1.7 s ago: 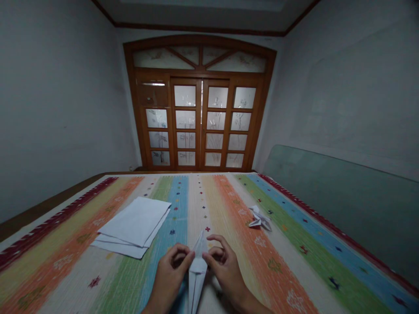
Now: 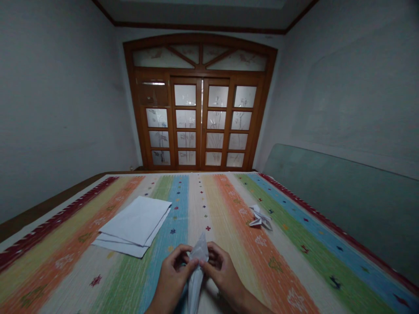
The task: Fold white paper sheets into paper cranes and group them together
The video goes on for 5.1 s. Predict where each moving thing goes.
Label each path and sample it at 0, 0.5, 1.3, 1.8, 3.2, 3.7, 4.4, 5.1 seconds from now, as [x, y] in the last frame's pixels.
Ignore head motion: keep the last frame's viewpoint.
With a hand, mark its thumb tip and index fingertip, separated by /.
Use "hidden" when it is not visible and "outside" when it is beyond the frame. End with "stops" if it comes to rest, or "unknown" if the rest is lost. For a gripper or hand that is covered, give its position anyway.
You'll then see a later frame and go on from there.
right hand: [198, 261]/[196, 255] [197, 261]/[196, 258] [197, 259]/[199, 252] [201, 256]/[203, 251] [205, 260]/[207, 259] [208, 261]/[207, 262] [211, 257]/[206, 260] [208, 256]/[201, 254]

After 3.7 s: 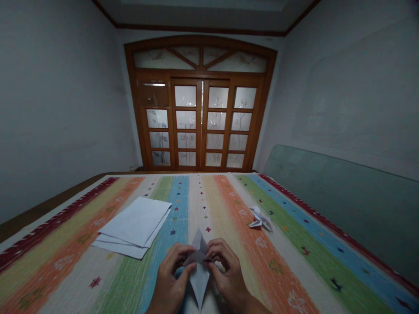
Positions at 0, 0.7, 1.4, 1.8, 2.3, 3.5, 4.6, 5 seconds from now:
left hand: [194, 263]/[196, 255] [196, 265]/[197, 250] [201, 258]/[203, 257] [199, 255]/[203, 262] [192, 249]/[196, 253] [189, 252]/[194, 235] [198, 265]/[195, 248] [200, 260]/[190, 252]
right hand: [208, 263]/[207, 263] [211, 259]/[206, 262] [208, 258]/[201, 255] [210, 259]/[203, 261] [212, 265]/[203, 267] [218, 256]/[207, 254] [212, 244]/[207, 239] [201, 259]/[202, 250]

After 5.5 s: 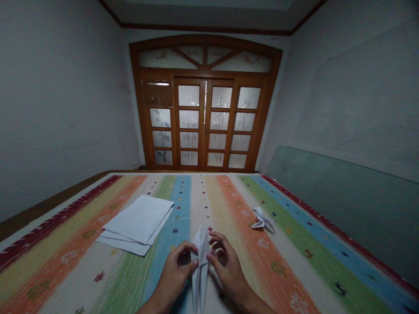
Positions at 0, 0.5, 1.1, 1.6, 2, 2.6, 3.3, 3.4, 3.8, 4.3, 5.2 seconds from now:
left hand: [202, 261]/[198, 256] [202, 262]/[200, 267] [198, 265]/[197, 257] [197, 263]/[196, 248] [196, 263]/[198, 244] [192, 260]/[199, 257] [190, 262]/[196, 262] [188, 264]/[197, 267] [194, 275]/[208, 262] [187, 262]/[198, 265] [197, 248]/[191, 241]
right hand: [209, 254]/[208, 236] [203, 265]/[200, 249] [210, 257]/[203, 260] [208, 259]/[209, 261] [211, 258]/[206, 246] [218, 266]/[209, 257] [214, 265]/[209, 251] [215, 265]/[207, 251] [218, 260]/[206, 256] [218, 261]/[207, 264] [205, 251]/[209, 239]

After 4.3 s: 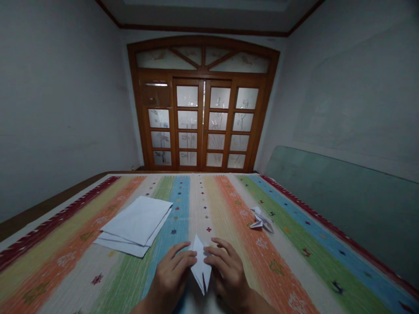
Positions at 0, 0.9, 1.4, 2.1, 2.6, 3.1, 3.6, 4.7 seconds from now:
partly folded white paper crane: [200, 264] [200, 259] [201, 258] [199, 260] [200, 259] [199, 260] [200, 258] [199, 248]
left hand: [185, 263]/[197, 266] [195, 249]/[190, 242] [194, 249]/[192, 244] [195, 248]/[194, 255] [194, 249]/[188, 246] [196, 253]/[196, 257] [196, 248]/[196, 253] [197, 256]/[191, 245]
right hand: [216, 262]/[205, 265] [204, 252]/[207, 240] [206, 250]/[212, 244] [207, 255]/[207, 254] [205, 252]/[214, 250] [202, 255]/[204, 251] [202, 251]/[204, 254] [203, 252]/[208, 239]

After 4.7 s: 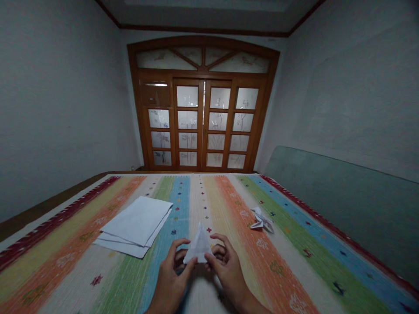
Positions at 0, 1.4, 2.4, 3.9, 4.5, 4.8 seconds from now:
partly folded white paper crane: [199, 249] [201, 247] [199, 251] [199, 259] [200, 272] [194, 268]
left hand: [197, 257]/[191, 246] [195, 261]/[199, 248] [195, 260]/[196, 249] [195, 259]/[193, 239] [192, 263]/[195, 265] [189, 255]/[189, 257]
right hand: [203, 253]/[208, 240] [205, 253]/[207, 245] [204, 255]/[204, 250] [205, 256]/[206, 244] [213, 259]/[208, 263] [205, 268]/[200, 257]

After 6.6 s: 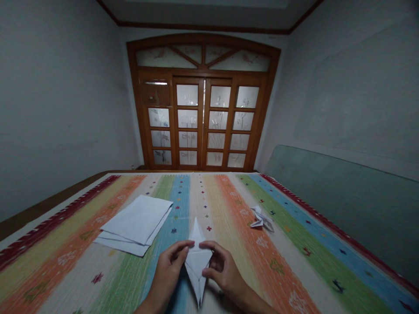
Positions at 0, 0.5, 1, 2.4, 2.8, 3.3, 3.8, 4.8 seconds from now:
partly folded white paper crane: [198, 261] [199, 256] [199, 257] [201, 261] [200, 266] [200, 266] [196, 273] [199, 264]
left hand: [191, 247]/[194, 245] [193, 259]/[195, 241] [194, 259]/[196, 244] [198, 267]/[201, 250] [199, 268]/[202, 250] [200, 262]/[200, 237] [199, 262]/[191, 252] [194, 253]/[188, 240]
right hand: [199, 276]/[200, 249] [203, 261]/[206, 242] [206, 257]/[203, 241] [206, 258]/[207, 248] [202, 258]/[206, 263] [203, 261]/[198, 264] [202, 269]/[192, 273] [205, 255]/[197, 259]

